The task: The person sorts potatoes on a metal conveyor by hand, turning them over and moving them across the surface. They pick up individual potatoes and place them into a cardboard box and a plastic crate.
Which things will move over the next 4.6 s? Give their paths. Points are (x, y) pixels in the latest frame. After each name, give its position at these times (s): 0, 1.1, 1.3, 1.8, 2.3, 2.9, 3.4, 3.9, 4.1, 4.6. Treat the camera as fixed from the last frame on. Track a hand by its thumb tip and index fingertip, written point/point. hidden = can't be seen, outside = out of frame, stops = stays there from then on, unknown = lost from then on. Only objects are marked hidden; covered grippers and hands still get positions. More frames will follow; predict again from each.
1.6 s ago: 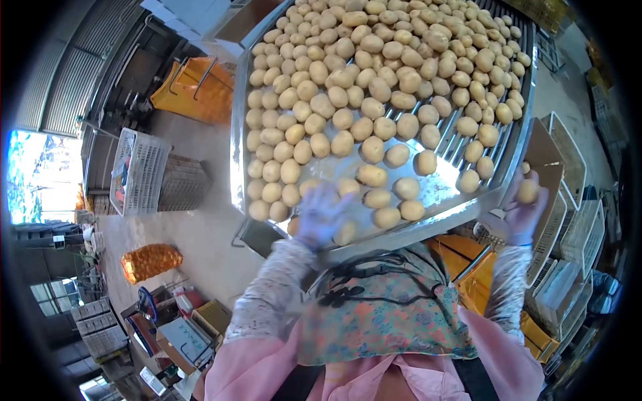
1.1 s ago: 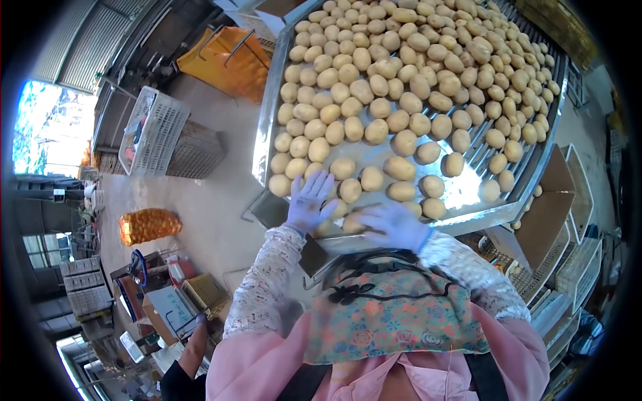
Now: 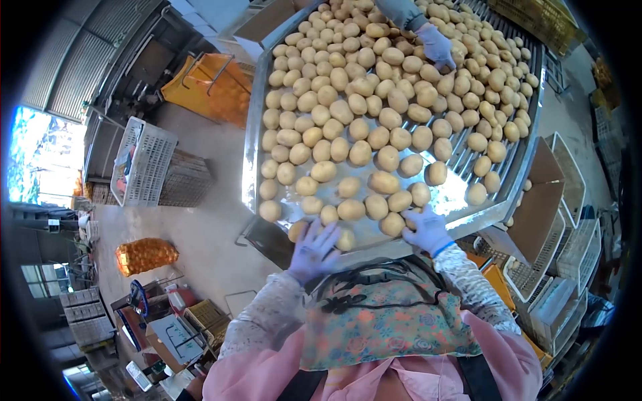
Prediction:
small yellow potato: (412, 219) (428, 205) (431, 224) (450, 192) (537, 199) hidden hidden hidden hidden hidden
yellow potato: hidden hidden hidden hidden hidden hidden hidden (398, 175) (423, 174) (538, 203)
left hand: (337, 252)/(338, 228) (367, 213)/(356, 186) (354, 190)/(348, 169) (383, 170)/(376, 157) (330, 227)/(332, 204) (349, 197)/(344, 180) (364, 201)/(355, 179) (318, 137)/(309, 124) (356, 148)/(340, 127) (354, 153)/(356, 143)
right hand: (405, 233)/(404, 216) (420, 216)/(418, 204) (421, 213)/(418, 209) (444, 190)/(447, 174) (530, 200)/(545, 189) (406, 221)/(396, 192) (366, 131)/(360, 113) (395, 209)/(390, 186) (422, 193)/(430, 171) (533, 208)/(540, 201)

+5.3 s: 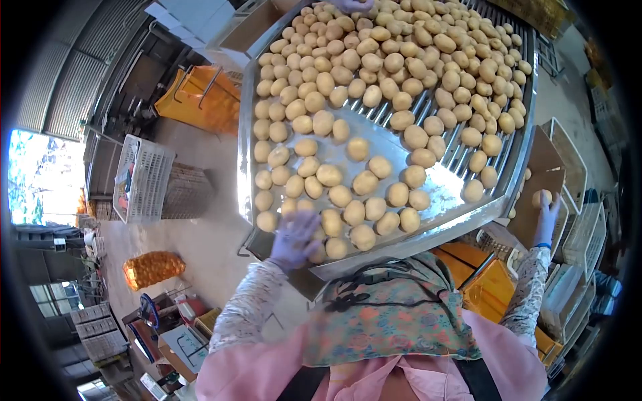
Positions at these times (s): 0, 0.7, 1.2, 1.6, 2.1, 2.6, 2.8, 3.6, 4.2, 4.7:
oval yellow potato: hidden hidden hidden hidden (387, 149) (490, 223) (495, 282) hidden hidden hidden
left hand: (322, 237)/(319, 212) (313, 213)/(293, 193) (324, 151)/(303, 134) (387, 210)/(385, 182) (381, 220)/(373, 196) (316, 201)/(308, 186) (360, 189)/(347, 167) (382, 236)/(378, 207) (386, 208)/(380, 182) (366, 237)/(357, 213)
right hand: (542, 194)/(551, 189) (352, 247)/(337, 228) (481, 121)/(491, 107) (425, 165)/(431, 138) (389, 162)/(384, 145) (478, 238)/(483, 216) (495, 258)/(502, 236) (425, 166)/(424, 150) (485, 192)/(495, 169) (377, 177)/(377, 158)

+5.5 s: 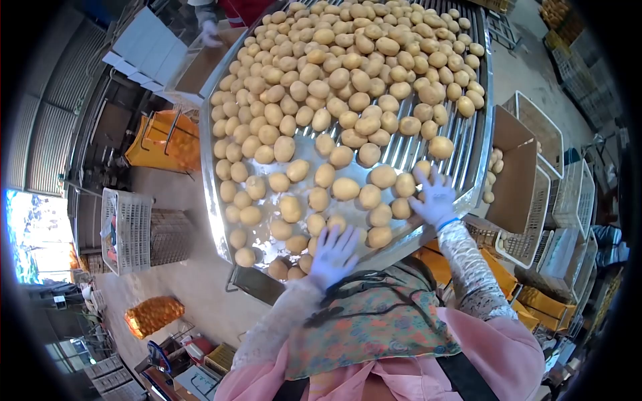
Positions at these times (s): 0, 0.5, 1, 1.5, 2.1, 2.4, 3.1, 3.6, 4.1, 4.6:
left hand: (353, 256)/(349, 229) (354, 226)/(337, 202) (353, 190)/(331, 171) (308, 242)/(292, 222) (330, 255)/(324, 229) (317, 227)/(296, 213) (288, 255)/(270, 238) (323, 276)/(315, 252) (308, 227)/(291, 213) (271, 261)/(251, 248)
right hand: (414, 200)/(419, 171) (416, 150)/(418, 131) (474, 130)/(481, 108) (467, 161)/(470, 149) (425, 163)/(430, 143) (479, 140)/(490, 118) (371, 213)/(370, 180) (382, 240)/(365, 220) (326, 242)/(313, 231) (325, 178)/(313, 153)

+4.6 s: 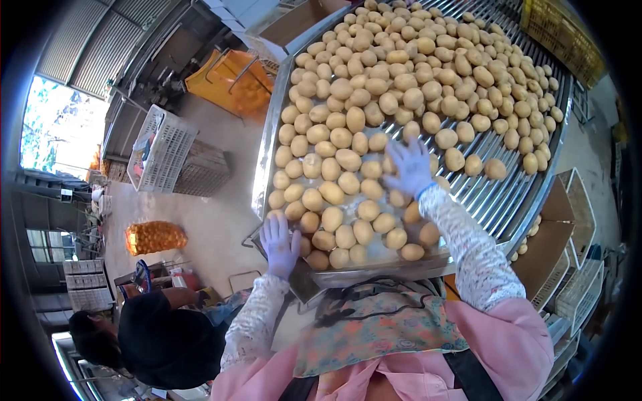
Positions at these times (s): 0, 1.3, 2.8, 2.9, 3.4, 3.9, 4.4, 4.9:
left hand: (303, 234)/(288, 215) (379, 183)/(376, 171) (361, 233)/(349, 209) (381, 250)/(376, 225) (380, 206)/(368, 179) (319, 212)/(314, 190) (381, 174)/(383, 152) (319, 202)/(307, 182)
right hand: (387, 177)/(385, 149) (409, 257)/(407, 241) (378, 263)/(380, 236) (395, 258)/(400, 236) (427, 227)/(429, 208) (360, 237)/(364, 213) (376, 221)/(377, 216) (367, 89)/(372, 73)

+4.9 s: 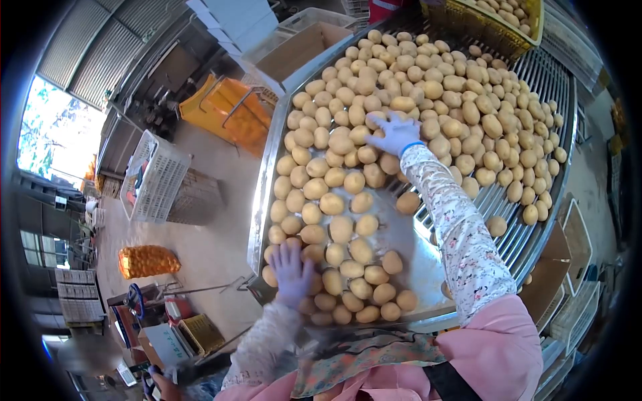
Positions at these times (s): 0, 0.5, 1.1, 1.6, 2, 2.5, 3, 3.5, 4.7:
oval yellow potato: hidden hidden (416, 294) (402, 313) (515, 310) hidden hidden hidden hidden
large oval potato: (458, 290) (458, 290) (458, 290) (458, 290) (458, 290) (430, 265) (451, 301) (540, 307) hidden
left hand: (316, 263)/(304, 243) (364, 296)/(357, 268) (344, 303)/(340, 281) (406, 238)/(400, 220) (379, 316)/(391, 298) (385, 298)/(381, 280) (403, 217)/(398, 194) (436, 288)/(437, 272) (325, 324)/(323, 302)
right hand: (370, 143)/(376, 123) (393, 256)/(385, 228) (406, 318)/(413, 298) (394, 329)/(397, 313) (524, 300)/(526, 292) (429, 278)/(434, 251) (443, 303)/(455, 284) (540, 318)/(536, 307) (413, 316)/(420, 282)

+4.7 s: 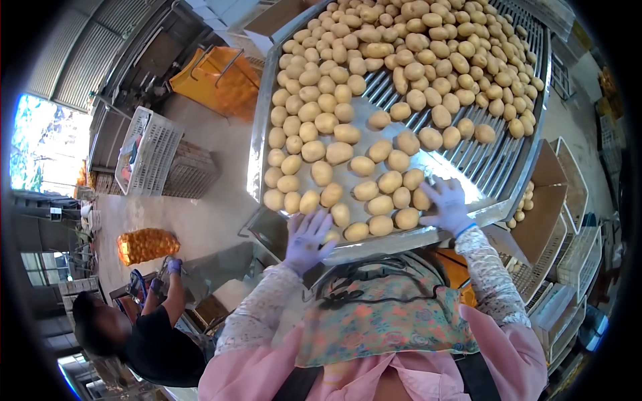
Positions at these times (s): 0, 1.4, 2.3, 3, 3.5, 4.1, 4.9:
left hand: (334, 243)/(329, 217) (326, 233)/(319, 208) (314, 206)/(308, 183) (412, 109)/(413, 100) (435, 13)/(417, 6) (409, 114)/(395, 89) (379, 203)/(377, 176)
right hand: (423, 224)/(423, 185) (397, 220)/(383, 196) (388, 233)/(390, 186) (475, 58)/(476, 45) (458, 24)/(460, 15) (438, 113)/(447, 94) (494, 261)/(486, 240)

